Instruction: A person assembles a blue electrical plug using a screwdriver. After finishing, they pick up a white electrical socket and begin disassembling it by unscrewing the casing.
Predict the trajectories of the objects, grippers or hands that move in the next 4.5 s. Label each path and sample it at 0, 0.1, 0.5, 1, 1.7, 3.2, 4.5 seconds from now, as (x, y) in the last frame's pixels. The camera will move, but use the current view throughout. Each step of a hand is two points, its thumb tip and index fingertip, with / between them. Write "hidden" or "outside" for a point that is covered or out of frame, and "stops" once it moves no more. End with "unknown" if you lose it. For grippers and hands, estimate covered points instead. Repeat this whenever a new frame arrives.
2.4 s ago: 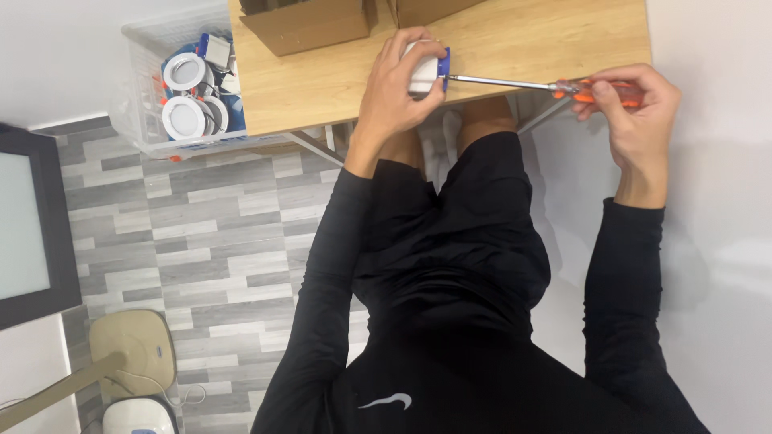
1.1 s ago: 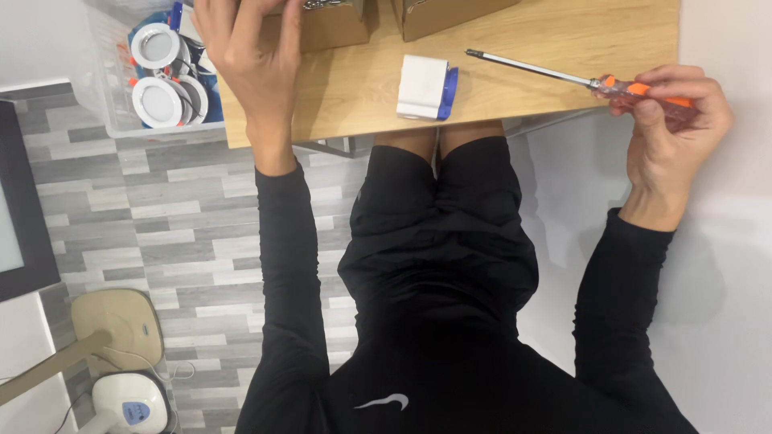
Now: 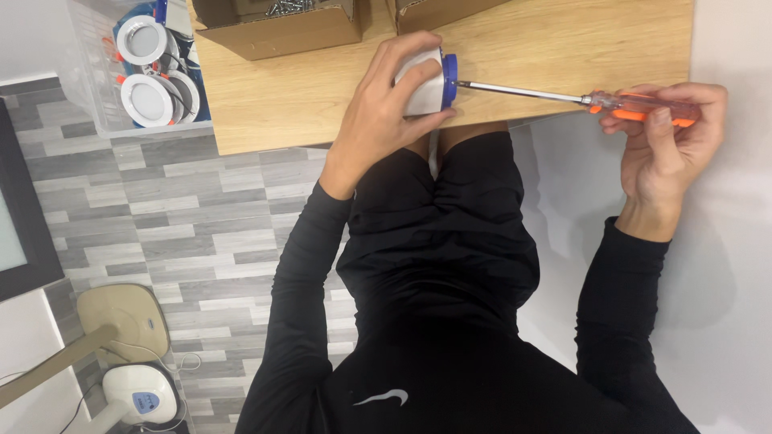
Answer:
orange-handled screwdriver: (596, 101) (596, 105) (589, 109) (583, 108) (585, 107) (577, 110) (577, 113)
left hand: (459, 104)/(437, 72) (453, 101)/(440, 74) (457, 102)/(442, 87) (457, 103)/(453, 80) (456, 101)/(456, 79) stops
right hand: (659, 102)/(666, 98) (657, 104)/(664, 100) (648, 104)/(656, 102) (646, 99)/(639, 100) (653, 99)/(642, 99) (613, 121)/(634, 110) (610, 123)/(632, 107)

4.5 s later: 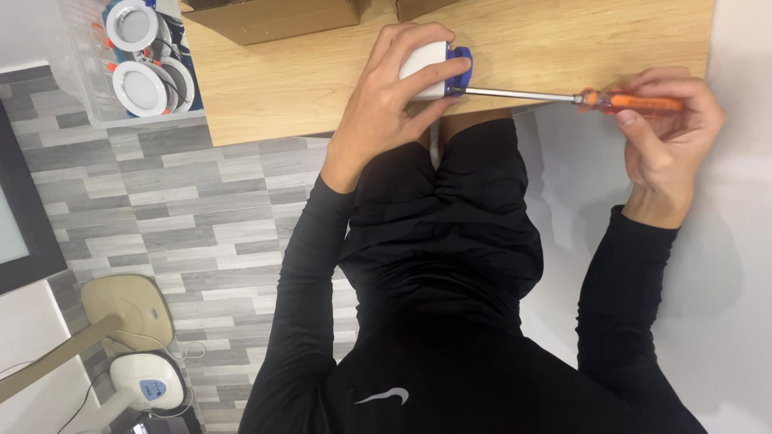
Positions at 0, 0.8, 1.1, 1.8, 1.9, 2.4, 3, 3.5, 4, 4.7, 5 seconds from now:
orange-handled screwdriver: (586, 100) (585, 105) (588, 102) (589, 100) (587, 102) (592, 97) (587, 101) (583, 106) (596, 106) (613, 97) (614, 92)
white socket casing: (426, 70) (425, 70) (425, 70) (425, 71) (426, 71) (427, 70) (426, 71) (426, 72) (427, 72) (423, 82) (420, 86)
blue lidded socket insert: (460, 70) (460, 71) (460, 71) (460, 71) (461, 71) (462, 71) (461, 70) (461, 72) (461, 71) (455, 84) (454, 86)
left hand: (459, 88)/(466, 63) (458, 89)/(467, 64) (458, 89)/(467, 64) (459, 90)/(467, 64) (460, 91)/(468, 66) (448, 90)/(467, 67) (447, 89)/(467, 66) (448, 91)/(466, 70) (459, 87)/(466, 70) (431, 76)/(438, 65) outside
right hand: (621, 111)/(645, 94) (651, 82)/(620, 96) (623, 111)/(643, 98) (617, 117)/(643, 100) (634, 101)/(625, 91) (627, 112)/(648, 97) (616, 114)/(638, 101) (665, 96)/(629, 85) (634, 118)/(643, 115) (650, 112)/(661, 109) (650, 110)/(661, 107)

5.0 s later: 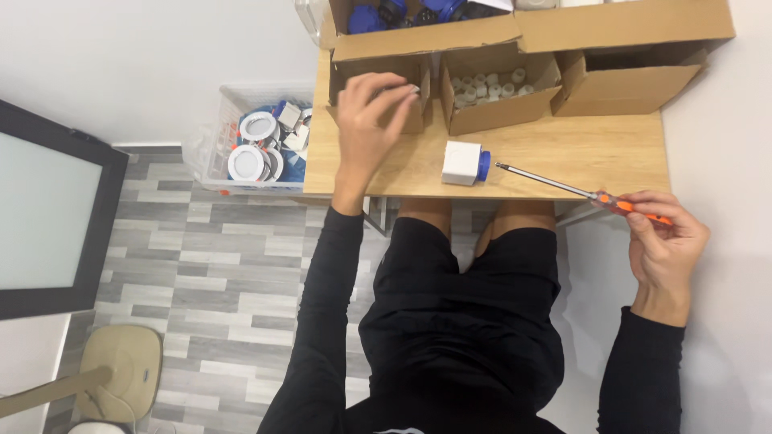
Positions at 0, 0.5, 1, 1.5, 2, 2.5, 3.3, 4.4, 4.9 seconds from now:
orange-handled screwdriver: (601, 198) (597, 184) (608, 184) (598, 191) (585, 194) (582, 195) (574, 198) stops
left hand: (413, 96)/(411, 89) (463, 158)/(459, 135) (483, 183)/(474, 145) (480, 178)/(481, 152) (484, 178)/(484, 153) (486, 177)/(485, 158) (480, 177)/(486, 160) stops
right hand: (629, 213)/(637, 211) (622, 210)/(635, 195) (648, 200)/(654, 193) (640, 203)/(644, 197) (625, 203)/(630, 199) (620, 202)/(625, 199) (599, 213)/(613, 205) (604, 195)/(605, 197) (608, 188)/(606, 196)

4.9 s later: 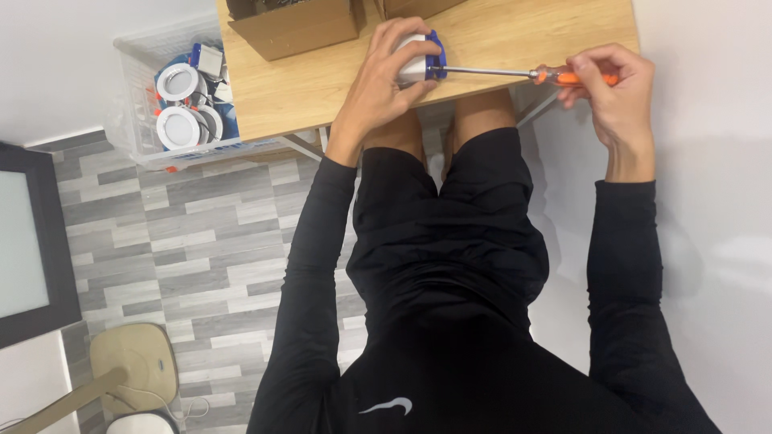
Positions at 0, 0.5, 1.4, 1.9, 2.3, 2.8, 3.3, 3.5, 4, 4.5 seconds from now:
orange-handled screwdriver: (539, 75) (542, 70) (544, 70) (543, 69) (545, 71) (548, 82) (568, 85) (568, 64) (528, 34) (468, 19)
blue lidded socket insert: (437, 57) (438, 55) (437, 55) (436, 54) (435, 51) (433, 51) (426, 42) (427, 51) stops
left hand: (437, 80)/(439, 54) (438, 80)/(439, 55) (427, 75)/(433, 59) (428, 70)/(431, 57) (428, 68)/(430, 56) (429, 64)/(430, 51) (430, 57)/(426, 47) (388, 36)/(384, 24) (364, 4)/(346, 10) (434, 88)/(433, 27)
right hand: (574, 56)/(573, 67) (578, 50)/(573, 63) (572, 63)/(577, 61) (566, 77)/(579, 69) (578, 67)/(581, 64) (575, 91)/(592, 99) (598, 90)/(619, 97) (599, 70)/(622, 69) (559, 30)/(571, 13) (486, 17)/(495, 6)

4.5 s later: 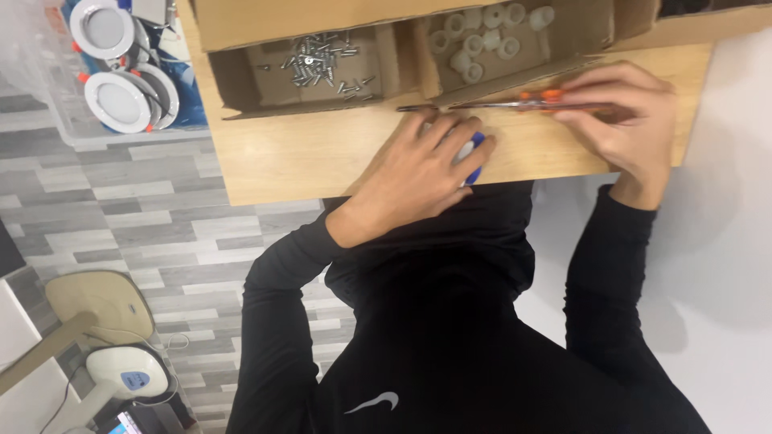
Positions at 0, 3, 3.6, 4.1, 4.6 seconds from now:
orange-handled screwdriver: (525, 102) (470, 93) (673, 71) outside outside
white socket casing: (456, 151) (477, 157) stops
right hand: (547, 110)/(561, 99) (510, 98)/(511, 86) (665, 77)/(664, 54) outside outside

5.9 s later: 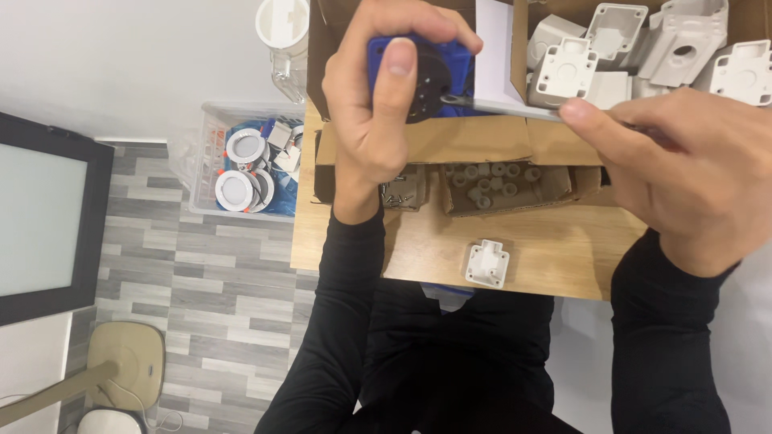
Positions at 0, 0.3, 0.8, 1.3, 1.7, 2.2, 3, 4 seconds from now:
orange-handled screwdriver: (561, 116) (544, 102) (537, 125) (630, 103) (565, 116) (548, 105) (552, 112) (673, 102)
blue lidded socket insert: (422, 77) (430, 71) (426, 95) (400, 98) (418, 95) (418, 78) (408, 99) (469, 63)
left hand: (401, 45)/(443, 33) (413, 31)/(456, 32) (416, 63)/(444, 53) (379, 79)/(420, 51) (408, 77)/(444, 45) (409, 36)/(451, 51) (395, 74)/(443, 54) (492, 115)/(452, 3)
right hand: (608, 94)/(570, 106) (616, 83)/(551, 99) (606, 94)/(547, 115) (674, 75)/(733, 150) (596, 91)/(572, 99) (612, 71)/(550, 95) (577, 98)/(550, 91) (697, 103)/(709, 86)

